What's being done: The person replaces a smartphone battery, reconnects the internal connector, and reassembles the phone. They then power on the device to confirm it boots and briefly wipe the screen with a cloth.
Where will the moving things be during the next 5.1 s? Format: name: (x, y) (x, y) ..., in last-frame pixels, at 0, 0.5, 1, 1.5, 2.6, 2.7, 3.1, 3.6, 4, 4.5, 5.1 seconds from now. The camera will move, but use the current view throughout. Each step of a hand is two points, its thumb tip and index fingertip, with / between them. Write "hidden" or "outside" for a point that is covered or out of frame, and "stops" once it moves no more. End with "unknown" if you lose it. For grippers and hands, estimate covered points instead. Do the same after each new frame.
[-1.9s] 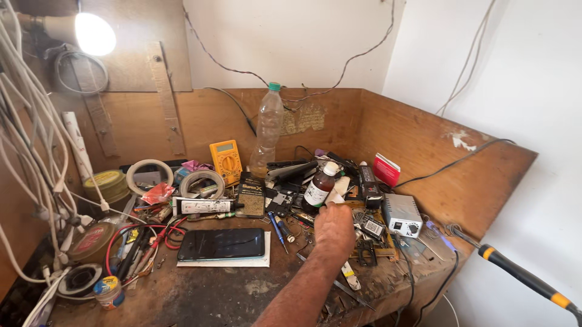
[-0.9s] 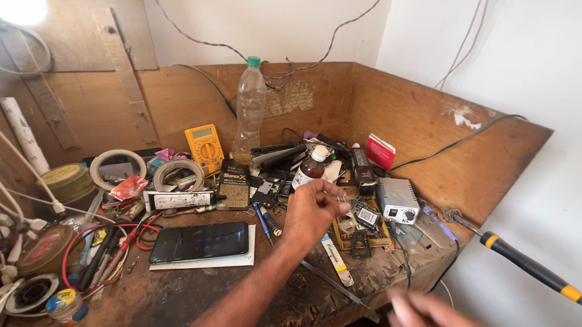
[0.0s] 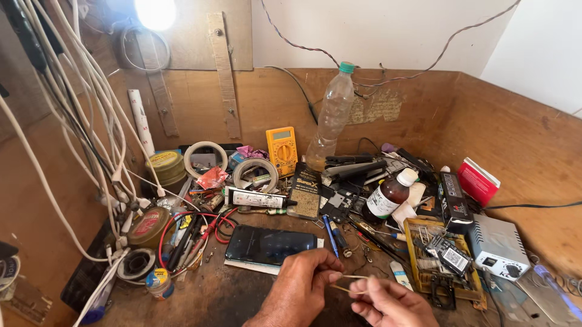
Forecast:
black smartphone with teal edge: (271, 246) (271, 246) (271, 246) (272, 247) (276, 241) (285, 249) (284, 252) (287, 258) (283, 258) (289, 263) (288, 258)
thin tan rubber band: (348, 283) (358, 280) (337, 252) hidden hidden (326, 205) (306, 209) (315, 221) (314, 220) (304, 200) (292, 208)
left hand: (334, 274)/(337, 269) (349, 268)/(345, 273) (322, 253)/(324, 260) (216, 234)/(233, 233) (250, 195)/(275, 195) (256, 200)/(284, 202) (259, 198)/(293, 207) (273, 201)/(298, 216) (274, 200)/(300, 218) (280, 201)/(310, 222) (268, 196)/(300, 213)
right hand: (376, 283)/(364, 284) (374, 269)/(364, 274) (352, 247)/(332, 247) (283, 277)/(296, 217) (288, 242)/(313, 214) (318, 212)/(319, 206) (311, 197)/(297, 201) (320, 205)/(316, 215) (315, 206)/(313, 213) (309, 193)/(307, 201) (296, 215)/(296, 218)

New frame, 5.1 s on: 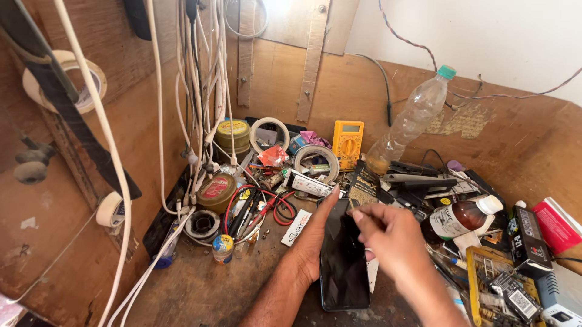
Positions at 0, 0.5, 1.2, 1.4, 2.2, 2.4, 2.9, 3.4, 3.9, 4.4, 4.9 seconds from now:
black smartphone with teal edge: (344, 255) (339, 247) (330, 239) (329, 236) (327, 233) (331, 238) (333, 240) (334, 236) (334, 237) (326, 229) (339, 283)
thin tan rubber band: (352, 205) (350, 221) (343, 231) (340, 228) (336, 223) (342, 227) (346, 229) (342, 223) (343, 223) (336, 215) (327, 263)
left hand: (333, 189)/(360, 213) (311, 183)/(345, 204) (297, 180)/(325, 196) (291, 180)/(322, 195) (283, 179)/(316, 191) (293, 181)/(327, 194) (325, 195)/(326, 195) (311, 190)/(321, 190) (310, 189)/(319, 190) (281, 181)/(312, 187) (337, 239)/(347, 260)
right hand: (356, 214)/(353, 216) (380, 240)/(387, 238) (397, 261)/(394, 260) (398, 264)/(390, 259) (412, 265)/(389, 248) (379, 264)/(366, 259) (370, 269)/(368, 260) (368, 274)/(381, 265) (367, 268)/(378, 264) (362, 254)/(355, 253) (387, 248)/(375, 251)

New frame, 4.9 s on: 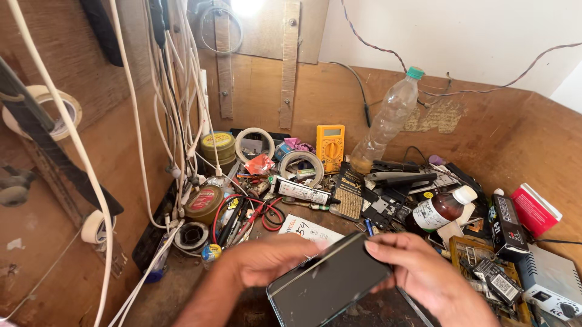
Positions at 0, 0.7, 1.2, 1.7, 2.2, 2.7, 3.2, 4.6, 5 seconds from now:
black smartphone with teal edge: (329, 282) (306, 227) (302, 220) stops
small thin metal tool: hidden hidden (357, 226) (356, 224) (343, 217) (336, 234) (336, 239) (338, 249) (335, 247)
left hand: (322, 240)/(335, 259) (313, 210)/(319, 216) (305, 204)/(309, 206) (309, 205)/(310, 205) (312, 203)/(307, 198) (313, 204)/(308, 198) (319, 207)/(310, 201) stops
right hand: (372, 244)/(362, 248) (356, 229)/(366, 223) (358, 223)/(366, 220) (359, 227)/(366, 224) (355, 222)/(354, 216) (344, 240)/(344, 231) (345, 244)/(345, 232) (345, 238)/(345, 245) (340, 242)/(342, 245)

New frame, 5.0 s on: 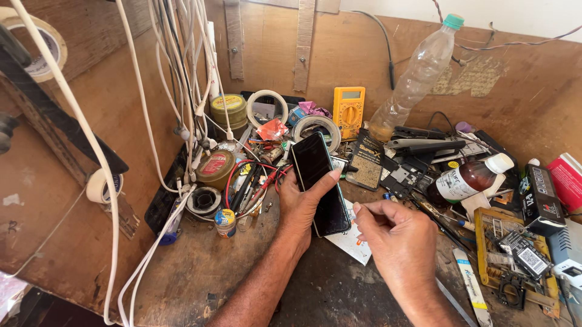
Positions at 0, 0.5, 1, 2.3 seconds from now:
small thin metal tool: (352, 215) (352, 212) (360, 204) (352, 216)
right hand: (358, 211)/(359, 214) (356, 211)/(358, 206) (372, 212)/(369, 202) (357, 216)/(356, 206)

